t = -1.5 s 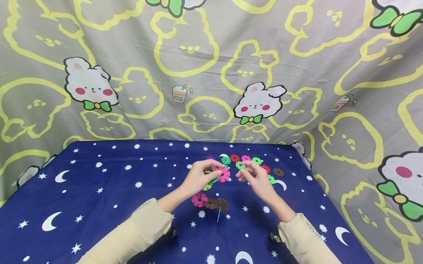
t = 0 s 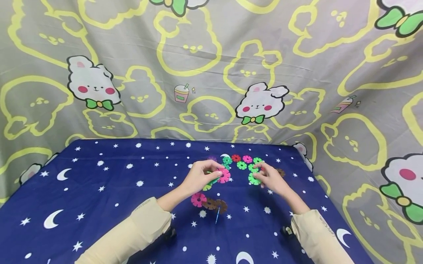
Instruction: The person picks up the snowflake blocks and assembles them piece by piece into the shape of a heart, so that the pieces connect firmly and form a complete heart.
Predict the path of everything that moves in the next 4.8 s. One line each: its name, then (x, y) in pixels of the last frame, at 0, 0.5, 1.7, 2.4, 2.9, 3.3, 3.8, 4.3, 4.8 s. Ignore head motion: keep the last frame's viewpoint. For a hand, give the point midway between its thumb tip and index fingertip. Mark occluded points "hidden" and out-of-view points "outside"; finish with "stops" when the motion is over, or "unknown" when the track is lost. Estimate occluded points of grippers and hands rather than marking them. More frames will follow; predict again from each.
multicolored snowflake block chain: (207, 189) (208, 189) (208, 191) (209, 187) (216, 175) (212, 174) (203, 173) stops
pink snowflake block: (224, 175) (225, 175) (223, 174) (219, 173) (215, 174) (210, 174) (201, 173) stops
light green snowflake block: (254, 178) (241, 172) (231, 173) (229, 171) (224, 172) (218, 171) (209, 172) stops
teal snowflake block: (225, 167) (225, 167) (225, 167) (225, 167) (225, 167) (225, 167) (225, 167) (225, 172) (227, 179)
left hand: (224, 172) (224, 172) (225, 172) (222, 172) (226, 171) (223, 174) (213, 173) (214, 176) (215, 177)
right hand: (254, 174) (241, 169) (230, 172) (229, 171) (226, 171) (232, 163) (230, 172) (224, 176) (228, 181)

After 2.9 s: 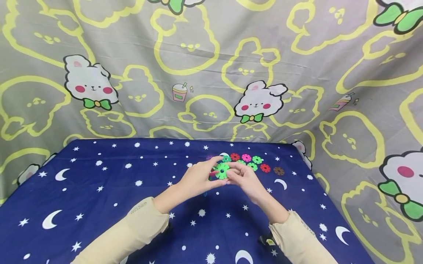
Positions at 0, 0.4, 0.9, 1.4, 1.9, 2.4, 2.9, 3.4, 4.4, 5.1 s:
multicolored snowflake block chain: (214, 175) (210, 173) (201, 173) (201, 174) (201, 175) (200, 174) (200, 175) (200, 176) (191, 181) (180, 178)
pink snowflake block: (213, 173) (208, 173) (199, 172) (200, 174) (200, 175) (199, 173) (199, 174) (201, 174) hidden (190, 174)
light green snowflake block: (222, 171) (216, 170) (207, 171) (207, 172) (208, 173) (207, 172) (207, 173) (209, 175) (205, 173) (199, 171)
teal snowflake block: hidden (224, 166) (224, 166) (224, 171) (225, 178) (224, 169) (220, 172) (215, 172) (212, 169) (209, 166)
left hand: (225, 170) (222, 173) (211, 173) (212, 175) (213, 176) (212, 175) (213, 176) (214, 178) (211, 170) (206, 165)
right hand: (225, 170) (231, 162) (228, 171) (223, 175) (227, 180) (226, 167) (220, 171) (217, 173) (215, 169) (209, 172)

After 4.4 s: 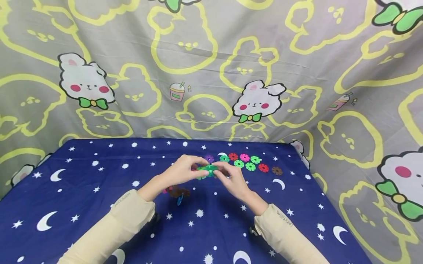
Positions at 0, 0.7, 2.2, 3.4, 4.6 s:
multicolored snowflake block chain: (188, 182) (178, 179) (179, 179) (177, 180) (178, 174)
teal snowflake block: (210, 169) (207, 167) (208, 166) (213, 173) (219, 170)
left hand: (209, 171) (203, 166) (204, 165) (211, 173) (220, 171)
right hand: (213, 169) (207, 173) (223, 162) (220, 168) (222, 167)

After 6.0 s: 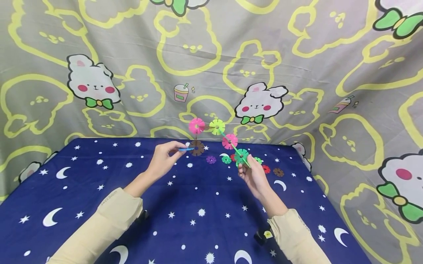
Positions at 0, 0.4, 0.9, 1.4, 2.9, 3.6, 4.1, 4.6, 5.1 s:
multicolored snowflake block chain: (217, 131) (217, 130) (203, 162) (203, 182) (183, 186) (180, 187) stops
pink snowflake block: (230, 142) (227, 143) (205, 168) (205, 187) (183, 193) stops
light green snowflake block: (236, 149) (233, 151) (209, 175) (208, 194) (187, 201) stops
teal snowflake block: (242, 156) (237, 158) (212, 183) (212, 203) (192, 206) stops
light green snowflake block: (247, 163) (241, 166) (215, 191) (216, 211) (195, 213) stops
red snowflake block: (266, 169) (266, 169) (266, 169) (266, 169) (266, 169) (264, 168) (254, 174) (231, 160) (220, 164)
left hand: (185, 150) (185, 144) (190, 146) (210, 163) (215, 166) (213, 172) (213, 173) (214, 173) (213, 180)
right hand: (246, 157) (239, 161) (229, 168) (208, 172) (224, 159) (263, 168) (257, 174) (234, 157) (222, 163)

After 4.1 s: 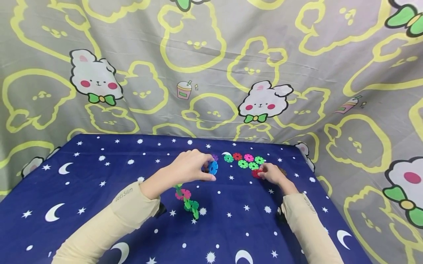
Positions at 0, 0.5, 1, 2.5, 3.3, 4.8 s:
multicolored snowflake block chain: (181, 187) (182, 187) (183, 188) (185, 185) (190, 186) (189, 185)
pink snowflake block: (183, 194) (183, 194) (184, 195) (188, 194) (193, 194) (191, 191)
light green snowflake block: (187, 201) (187, 201) (188, 202) (190, 202) (196, 203) (194, 200)
teal snowflake block: (192, 206) (192, 206) (192, 207) (195, 207) (201, 209) (199, 207)
light green snowflake block: (196, 213) (196, 213) (196, 214) (198, 214) (206, 217) (203, 215)
red snowflake block: (257, 174) (234, 159) (224, 164) (220, 165) (221, 161) (216, 162)
left hand: (216, 172) (216, 173) (216, 180) (216, 181) (221, 154) (215, 158)
right hand: (260, 174) (237, 157) (225, 162) (220, 165) (223, 159) (253, 175)

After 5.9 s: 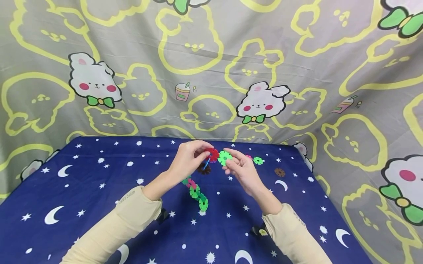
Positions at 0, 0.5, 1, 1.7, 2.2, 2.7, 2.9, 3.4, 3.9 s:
multicolored snowflake block chain: (191, 183) (191, 183) (194, 184) (195, 185) (193, 185) (192, 185) (194, 182) (200, 187) (195, 195)
pink snowflake block: (192, 184) (191, 185) (193, 184) (194, 185) (193, 185) (191, 185) (193, 182) (208, 190) (201, 201)
light green snowflake block: (194, 191) (194, 192) (195, 190) (195, 191) (195, 192) (194, 192) (197, 188) (215, 194) (208, 206)
teal snowflake block: (200, 197) (199, 198) (200, 196) (200, 197) (200, 198) (200, 197) (203, 193) (222, 196) (216, 210)
light green snowflake block: (204, 204) (203, 205) (204, 202) (204, 203) (205, 204) (205, 203) (207, 198) (229, 199) (223, 214)
red snowflake block: (213, 155) (214, 156) (214, 158) (215, 160) (212, 158) (208, 159) (203, 158) (202, 164) (201, 169)
light green snowflake block: (225, 158) (224, 160) (223, 164) (224, 164) (221, 164) (218, 163) (216, 162) (212, 165) (211, 172)
left hand: (212, 151) (213, 155) (214, 156) (214, 159) (211, 157) (208, 158) (208, 159) (218, 168) (215, 174)
right hand: (225, 156) (223, 159) (222, 160) (221, 162) (227, 159) (221, 163) (219, 162) (218, 164) (242, 161)

